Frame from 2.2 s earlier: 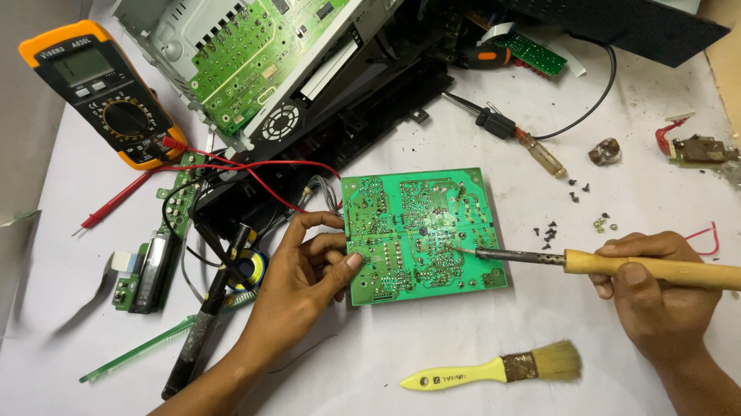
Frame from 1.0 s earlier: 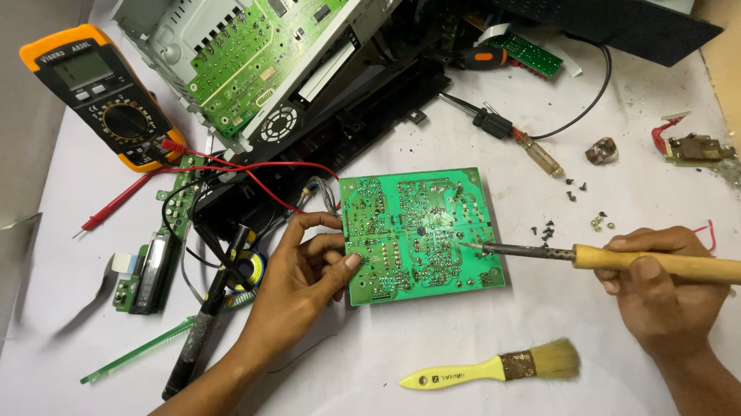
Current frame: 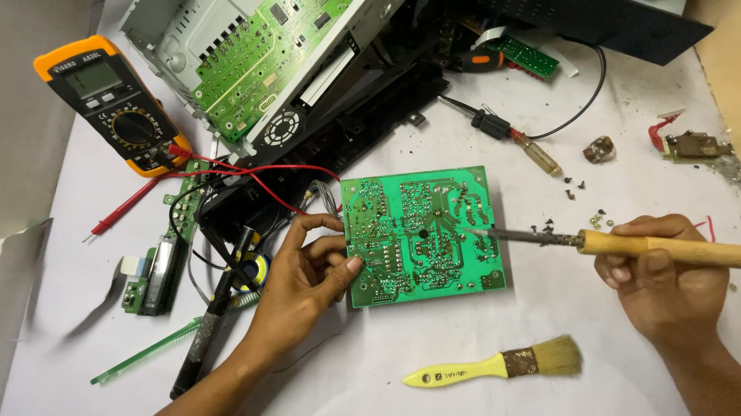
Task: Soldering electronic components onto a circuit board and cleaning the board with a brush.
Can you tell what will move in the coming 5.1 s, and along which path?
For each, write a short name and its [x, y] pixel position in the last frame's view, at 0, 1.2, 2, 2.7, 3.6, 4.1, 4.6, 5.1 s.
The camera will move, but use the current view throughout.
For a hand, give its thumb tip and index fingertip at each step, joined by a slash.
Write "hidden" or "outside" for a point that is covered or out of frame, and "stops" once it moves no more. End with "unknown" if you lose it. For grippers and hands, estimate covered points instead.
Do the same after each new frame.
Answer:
soldering iron with wooden handle: [610, 245] [596, 265] [590, 269] [591, 269] [591, 268] [620, 248] [610, 261] [595, 272]
right hand: [652, 252]/[626, 239] [627, 266]/[626, 254] [614, 269]/[616, 261] [615, 269]/[618, 261] [618, 267]/[617, 260] [659, 245]/[651, 241] [650, 257]/[639, 256] [627, 273]/[624, 261]

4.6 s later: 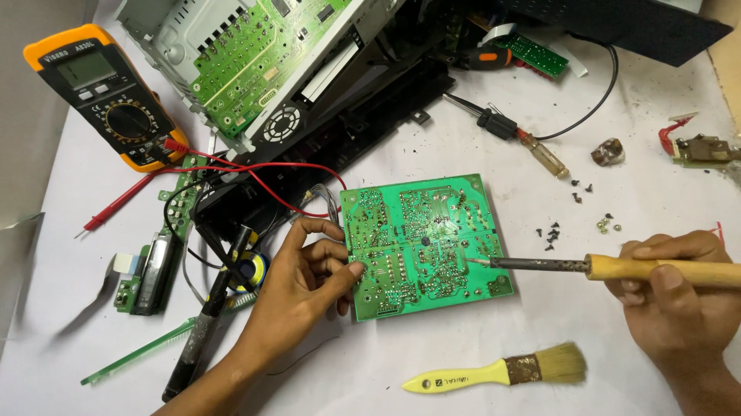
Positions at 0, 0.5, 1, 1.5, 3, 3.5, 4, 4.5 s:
soldering iron with wooden handle: [618, 268] [602, 279] [599, 293] [606, 317] [609, 331] stops
left hand: [358, 267]/[340, 243] [360, 265]/[341, 243] [359, 266]/[340, 244] [363, 270]/[339, 250] [379, 287]/[355, 238] stops
right hand: [660, 265]/[648, 263] [636, 281]/[632, 268] [633, 294]/[630, 285] [643, 314]/[638, 316] [645, 332]/[647, 316] [648, 318]/[636, 348] [631, 341]/[645, 348] [640, 331]/[645, 354]

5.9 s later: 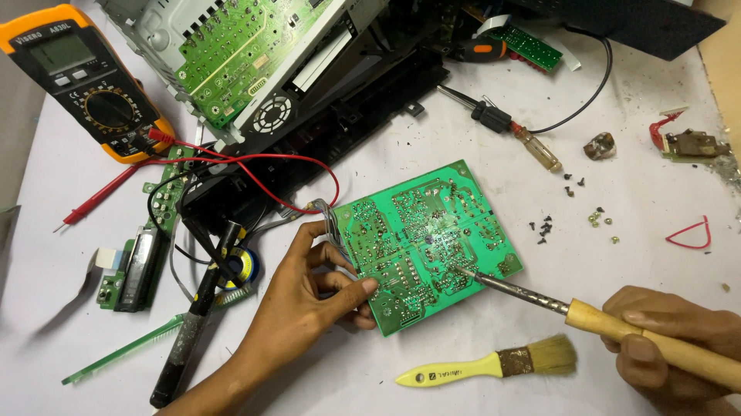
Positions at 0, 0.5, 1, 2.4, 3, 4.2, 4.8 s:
soldering iron with wooden handle: [597, 324] [629, 317] [727, 266] [602, 310] [609, 310] [669, 298] [603, 308]
right hand: [635, 328]/[638, 313] [673, 318]/[685, 306] outside [635, 309]/[640, 307] [655, 314]/[657, 305] [726, 297]/[708, 295] [637, 305]/[638, 310]

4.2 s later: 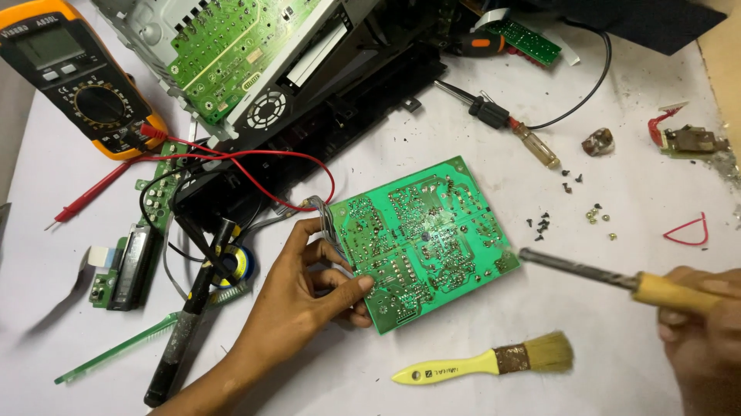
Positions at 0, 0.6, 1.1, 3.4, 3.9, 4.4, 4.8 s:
soldering iron with wooden handle: [666, 295] [599, 305] [597, 304] hidden hidden [712, 259] [700, 261]
right hand: [723, 294]/[705, 292] [634, 302]/[635, 307] [634, 303]/[642, 304] unknown

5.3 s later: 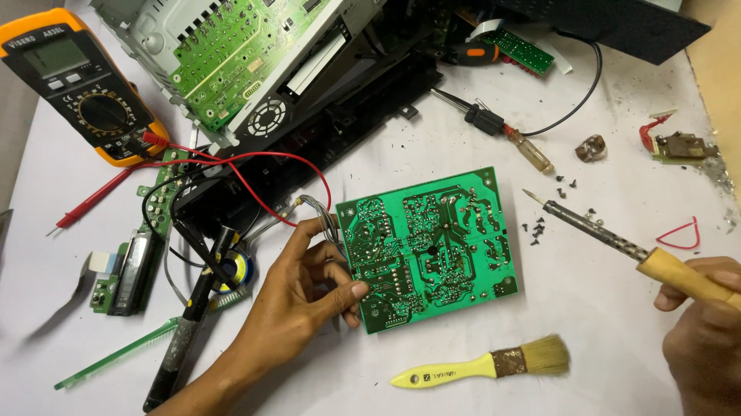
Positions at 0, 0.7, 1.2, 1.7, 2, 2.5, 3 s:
soldering iron with wooden handle: [670, 273] [665, 271] [661, 271] stops
right hand: [728, 284]/[672, 313] [716, 301]/[706, 278] [712, 299]/[660, 313] [708, 295]/[657, 321] [704, 298]/[663, 321] [708, 294]/[660, 320] [704, 298]/[682, 306]

